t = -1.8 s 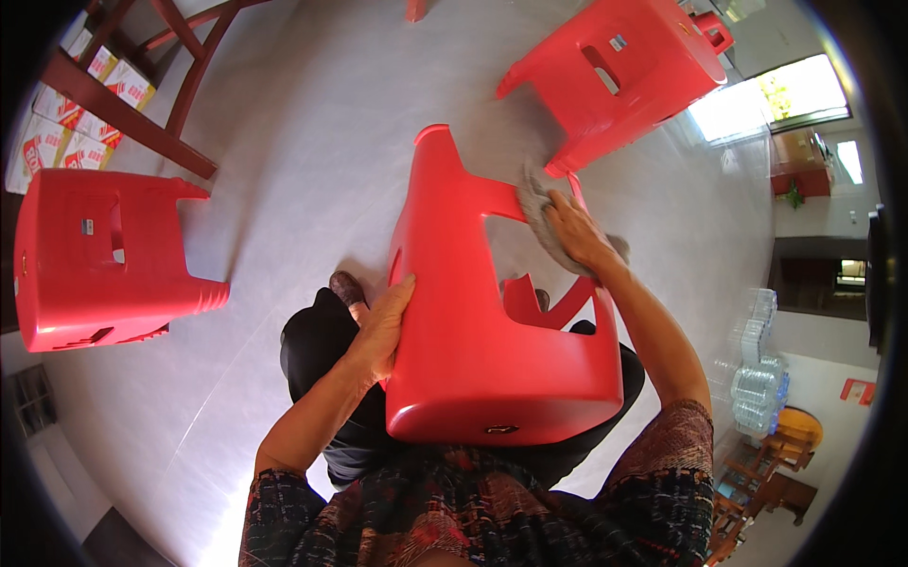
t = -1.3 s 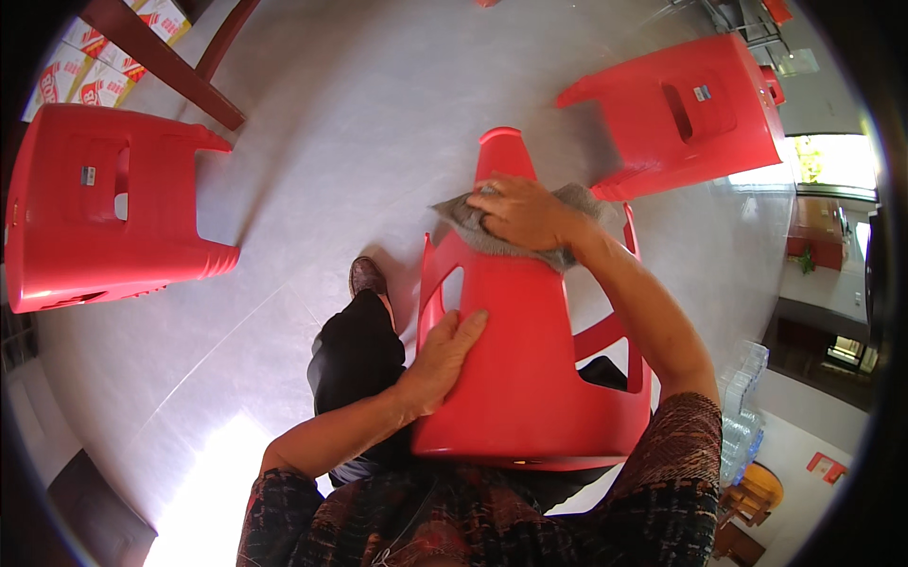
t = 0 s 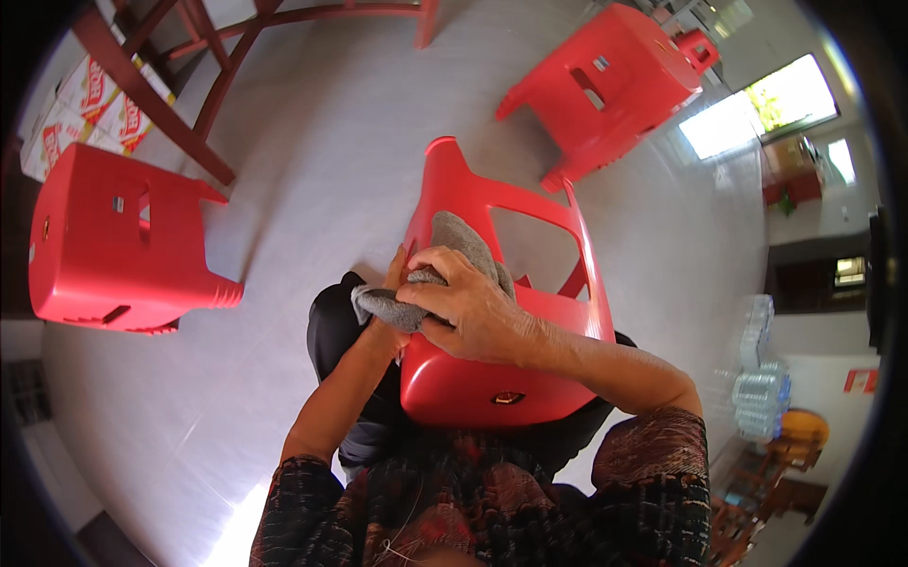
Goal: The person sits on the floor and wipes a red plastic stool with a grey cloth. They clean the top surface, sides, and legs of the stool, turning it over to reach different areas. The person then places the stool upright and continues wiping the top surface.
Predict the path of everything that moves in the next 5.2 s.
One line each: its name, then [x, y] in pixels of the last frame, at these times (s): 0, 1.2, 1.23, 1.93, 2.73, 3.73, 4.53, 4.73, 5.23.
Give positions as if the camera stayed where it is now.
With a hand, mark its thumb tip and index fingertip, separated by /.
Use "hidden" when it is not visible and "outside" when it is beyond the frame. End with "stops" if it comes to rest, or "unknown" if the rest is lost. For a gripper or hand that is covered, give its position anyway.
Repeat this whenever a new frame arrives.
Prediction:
red plastic stool: [499, 298] [566, 297] [560, 297] [534, 286] [533, 287] [533, 278] [532, 276] [545, 277] [523, 272]
grey cloth: [443, 269] [587, 308] [581, 304] [553, 239] [564, 232] [564, 163] [583, 260] [579, 296] [503, 269]
left hand: [412, 255]/[438, 258] [573, 278]/[531, 300] [565, 281]/[526, 301] [497, 313]/[481, 330] [505, 319]/[483, 329] [503, 317]/[487, 330] [483, 305]/[478, 324] [498, 307]/[492, 324] [485, 313]/[471, 331]
right hand: [433, 306]/[409, 286] [587, 332]/[605, 297] [583, 327]/[602, 291] [570, 242]/[571, 222] [572, 244]/[580, 218] [568, 171]/[562, 155] [584, 266]/[585, 264] [579, 296]/[576, 296] [525, 291]/[517, 274]

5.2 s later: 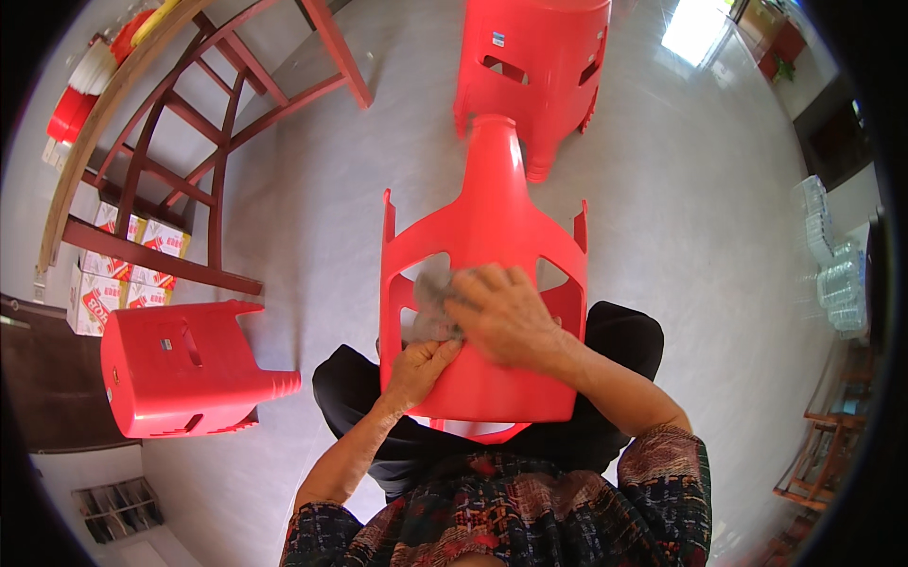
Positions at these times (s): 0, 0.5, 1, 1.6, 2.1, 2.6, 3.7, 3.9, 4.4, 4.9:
red plastic stool: [485, 291] [480, 295] [480, 294] [482, 305] [506, 317] [520, 314] [504, 307] stops
grey cloth: [440, 303] [466, 170] [506, 269] [540, 354] [521, 361] [515, 361] [462, 233] [439, 239] [582, 243] [544, 256]
left hand: [454, 344]/[456, 362] [454, 343]/[456, 361] [436, 329]/[450, 343] [403, 323]/[422, 329] [395, 322]/[417, 336] [492, 363]/[489, 337] [499, 386]/[474, 383] [500, 384]/[475, 384] [512, 381]/[482, 379] [531, 381]/[492, 376]
right hand: [471, 315]/[456, 302] [473, 179]/[472, 164] [508, 300]/[517, 285] [558, 377]/[548, 350] [534, 382]/[546, 360] [523, 383]/[541, 368] [470, 255]/[472, 236] [456, 260]/[453, 241] [578, 254]/[595, 243] [548, 275]/[552, 246]

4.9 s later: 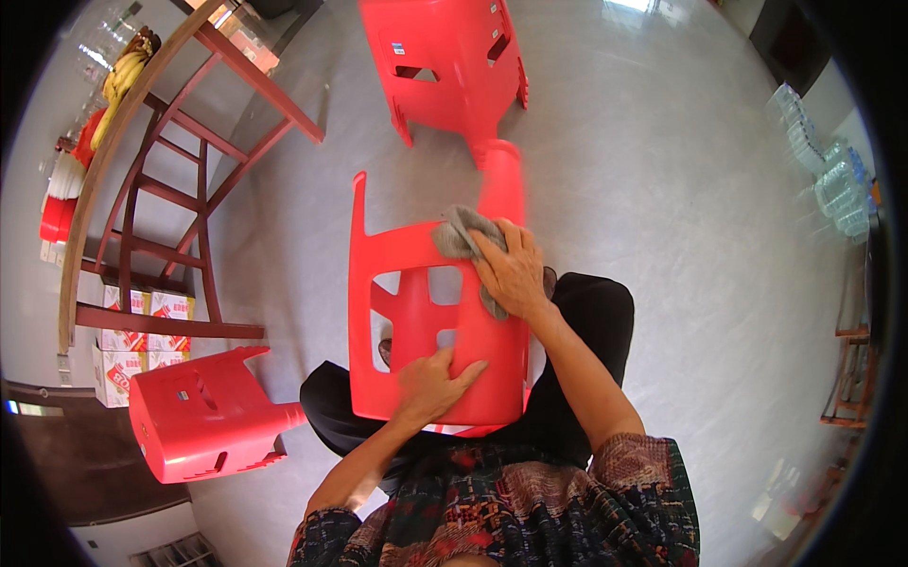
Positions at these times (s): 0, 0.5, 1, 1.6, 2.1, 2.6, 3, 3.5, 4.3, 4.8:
red plastic stool: [445, 301] [442, 304] [447, 304] [445, 303] [447, 308] [450, 308] [435, 309] [422, 314] [425, 319] [431, 316]
grey cloth: [471, 244] [486, 148] [492, 180] [524, 155] [423, 257] [540, 269] [431, 303] [397, 240] [422, 247] [474, 303]
left hand: [484, 367]/[449, 370] [447, 380]/[422, 379] [449, 389]/[435, 374] [449, 389]/[430, 378] [440, 378]/[434, 357] [457, 381]/[445, 363] [462, 381]/[441, 378] [482, 378]/[460, 368] [481, 375]/[458, 371] [453, 365]/[441, 372]
right hand: [480, 261]/[476, 232] [485, 154]/[489, 139] [488, 204]/[495, 178] [519, 153]/[521, 150] [435, 276]/[432, 247] [539, 273]/[546, 267] [453, 331]/[432, 316] [413, 249]/[405, 232] [444, 263]/[426, 241] [486, 327]/[478, 296]

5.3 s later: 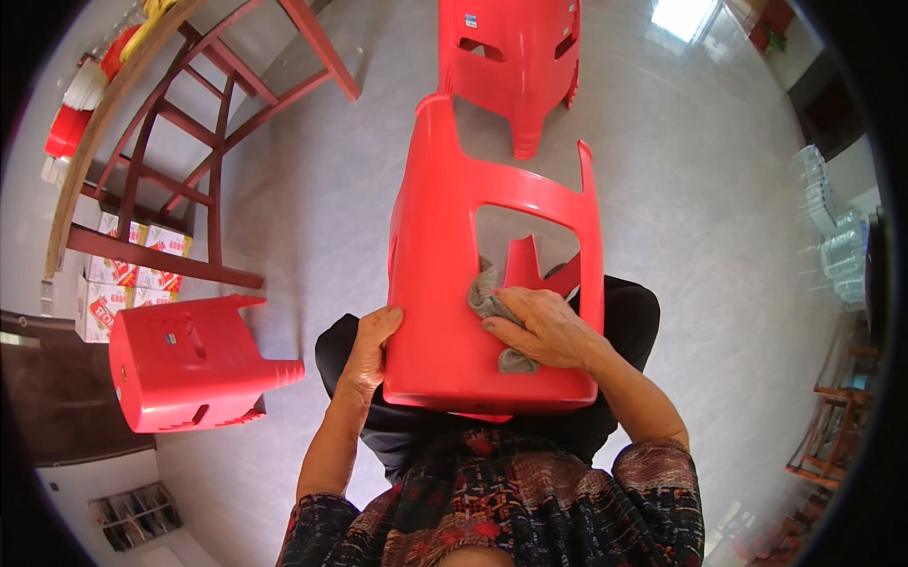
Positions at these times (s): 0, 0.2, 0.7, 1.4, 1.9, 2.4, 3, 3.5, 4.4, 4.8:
red plastic stool: [480, 281] [476, 284] [471, 272] [477, 254] [482, 273] [477, 272] [479, 266] [480, 266] [457, 283] [462, 277]
grey cloth: [495, 309] [540, 307] [442, 234] [517, 215] [530, 168] [548, 188] [512, 236] [554, 237] [508, 181] [380, 243]
left hand: [394, 310]/[417, 311] [409, 306]/[422, 312] [384, 292]/[410, 298] [542, 313]/[490, 310] [488, 371]/[450, 357] [478, 360]/[446, 350] [474, 360]/[452, 348] [477, 358]/[449, 349] [512, 359]/[478, 359] [514, 362]/[494, 355]
right hand: [489, 327]/[509, 318] [547, 322]/[560, 313] [467, 258]/[456, 223] [526, 223]/[519, 201] [539, 164]/[537, 148] [554, 196]/[545, 180] [523, 257]/[526, 224] [546, 245]/[548, 243] [510, 202]/[519, 186] [396, 262]/[394, 247]

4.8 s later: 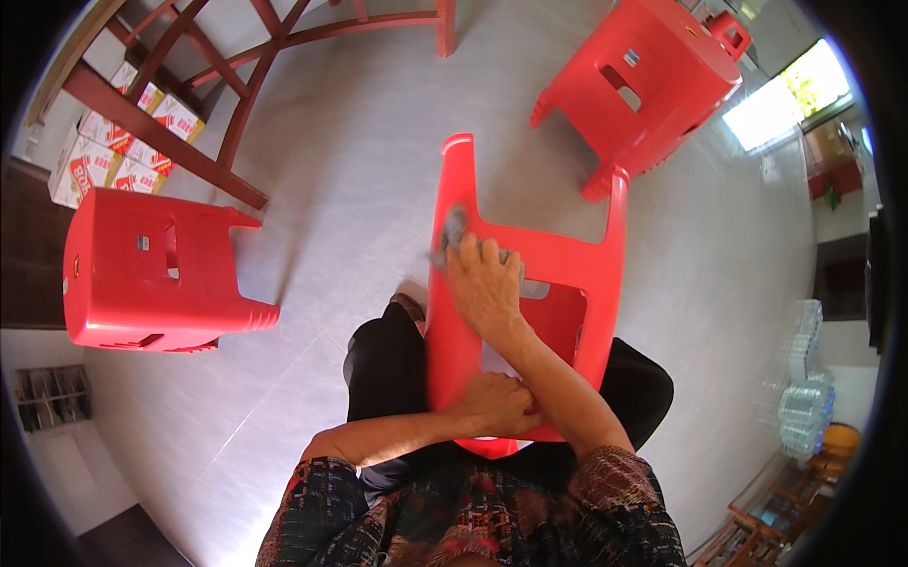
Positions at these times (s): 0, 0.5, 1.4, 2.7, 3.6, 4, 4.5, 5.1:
red plastic stool: [522, 312] [505, 304] [509, 307] [511, 305] [515, 303] [515, 304] stops
grey cloth: [453, 238] [443, 165] [462, 220] [461, 253] [578, 248] [555, 258] [611, 222] [594, 316]
right hand: [461, 267]/[466, 250] [451, 168]/[451, 161] [482, 249]/[475, 229] [487, 269]/[474, 243] [574, 265]/[582, 242] [564, 288]/[563, 256] [616, 222]/[616, 203] [601, 332]/[603, 301]

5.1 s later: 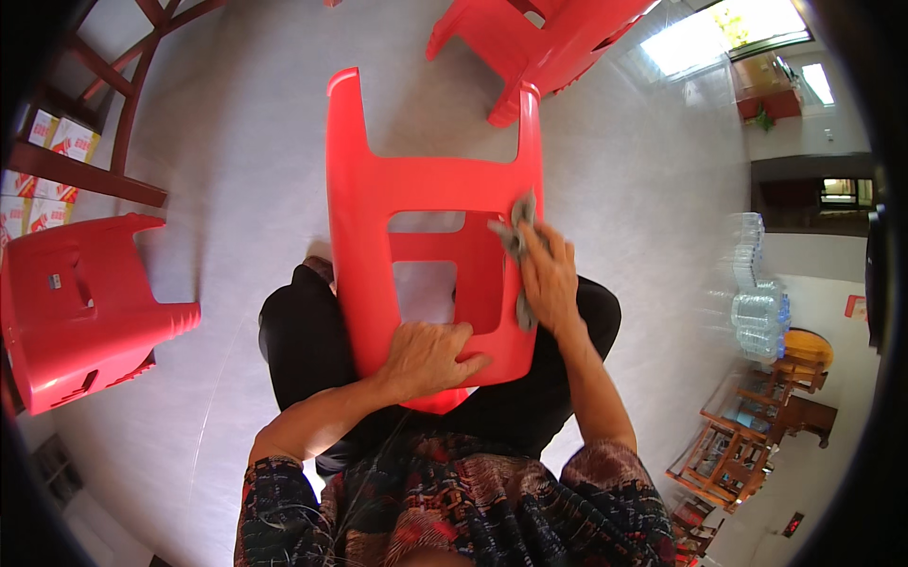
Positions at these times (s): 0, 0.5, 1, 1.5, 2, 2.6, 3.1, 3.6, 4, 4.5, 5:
red plastic stool: [433, 248] [441, 259] [446, 253] [452, 242] [445, 236] [498, 286] [480, 260] [478, 256] [479, 266] [473, 262] [461, 249]
grey cloth: [518, 241] [485, 343] [470, 358] [479, 327] [529, 294] [519, 335] [469, 216] [514, 159] [566, 248] [506, 327] [404, 202]
left hand: [485, 359]/[452, 348] [478, 344]/[455, 340] [469, 305]/[445, 311] [472, 263]/[456, 287] [418, 277]/[397, 305] [387, 307]/[391, 332] [381, 286]/[405, 308] [375, 276]/[396, 307] [375, 282]/[387, 302] [367, 269]/[390, 267] [391, 293]/[404, 311]
right hand: [530, 257]/[525, 223] [488, 374]/[484, 346] [470, 382]/[467, 357] [476, 361]/[477, 335] [535, 288]/[527, 273] [518, 332]/[528, 325] [467, 245]/[465, 210] [524, 156]/[521, 148] [574, 245]/[570, 229] [505, 358]/[512, 324] [406, 209]/[404, 198]

